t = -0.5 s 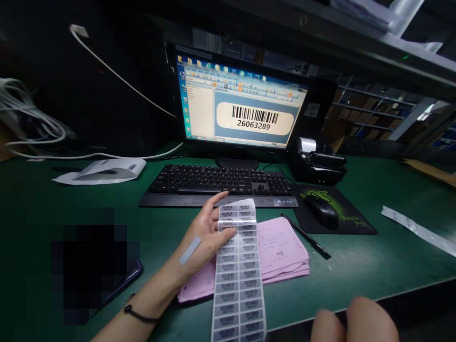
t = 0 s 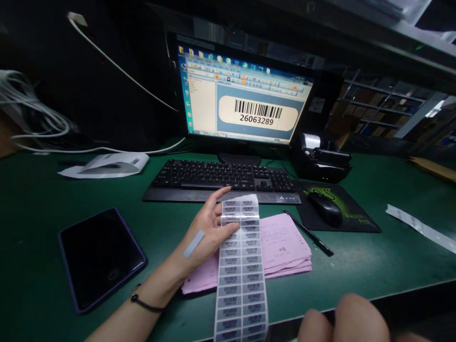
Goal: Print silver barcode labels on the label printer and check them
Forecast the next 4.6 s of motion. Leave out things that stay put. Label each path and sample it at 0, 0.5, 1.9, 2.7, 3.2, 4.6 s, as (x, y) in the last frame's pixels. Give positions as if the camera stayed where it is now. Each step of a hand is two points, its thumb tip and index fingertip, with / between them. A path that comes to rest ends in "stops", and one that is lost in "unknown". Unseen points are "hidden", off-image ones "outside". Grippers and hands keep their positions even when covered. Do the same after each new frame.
strip of silver barcode labels: (242, 285) (249, 257) (253, 231) (253, 242) (255, 239) (256, 244)
left hand: (243, 223)/(231, 189) (243, 236)/(234, 194) (246, 235)/(236, 195) (248, 236)/(238, 194) (248, 238)/(240, 195) (247, 237)/(243, 199)

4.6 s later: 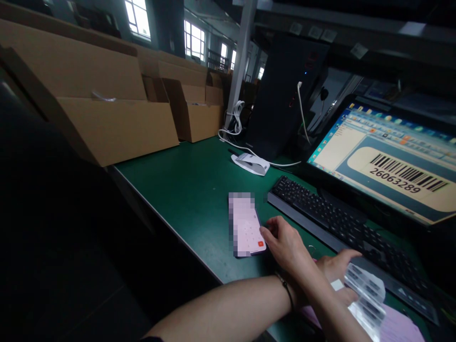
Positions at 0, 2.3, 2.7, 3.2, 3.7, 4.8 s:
strip of silver barcode labels: (369, 315) hidden (369, 311) (366, 314) (360, 328) (361, 329)
right hand: (265, 229)/(266, 226) (251, 230)/(264, 227) (248, 225)/(264, 223) (248, 222)/(263, 223) (239, 221)/(267, 211) (241, 221)/(268, 210)

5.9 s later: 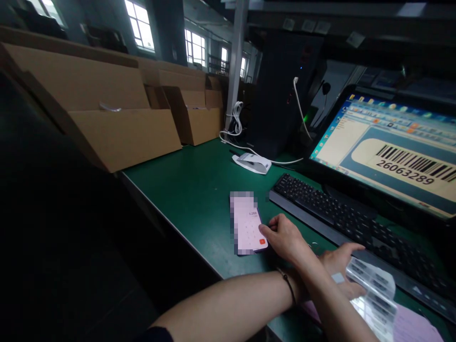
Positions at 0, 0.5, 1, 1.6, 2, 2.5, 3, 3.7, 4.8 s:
strip of silver barcode labels: (375, 315) (375, 317) (373, 326) (370, 337) (370, 336) (381, 327) (381, 325) (383, 321) (381, 319)
right hand: (264, 226)/(269, 226) (264, 223)/(269, 226) (274, 222)/(276, 220) (267, 220)/(272, 217) (267, 221)/(272, 218) (265, 228)/(268, 225) (259, 233)/(267, 226) (246, 236)/(261, 223) (247, 236)/(264, 225)

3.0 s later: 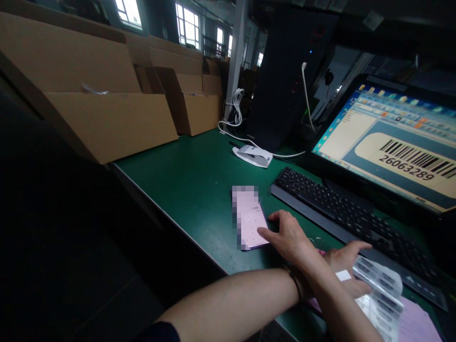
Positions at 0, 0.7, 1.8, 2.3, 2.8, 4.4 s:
strip of silver barcode labels: (380, 314) (383, 310) (382, 309) (380, 311) (379, 316) outside
right hand: (262, 228)/(269, 220) (249, 230)/(264, 217) (250, 231)/(266, 219) (267, 223)/(271, 219) (273, 225)/(271, 219) (378, 337)/(370, 316)

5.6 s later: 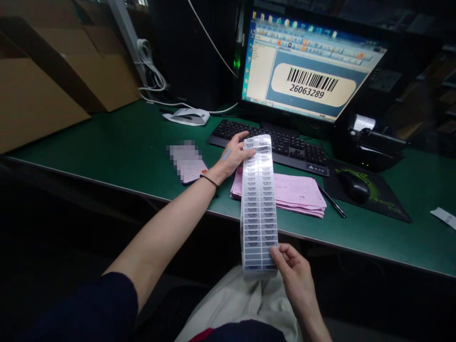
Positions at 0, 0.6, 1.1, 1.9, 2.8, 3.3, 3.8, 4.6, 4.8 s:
strip of silver barcode labels: (259, 206) (258, 211) (258, 213) (258, 214) (257, 221) (256, 211) (258, 220) stops
right hand: (273, 248)/(270, 253) (267, 272)/(267, 256) (261, 275)/(258, 261) (258, 276)/(254, 272) (259, 274)/(256, 271) unknown

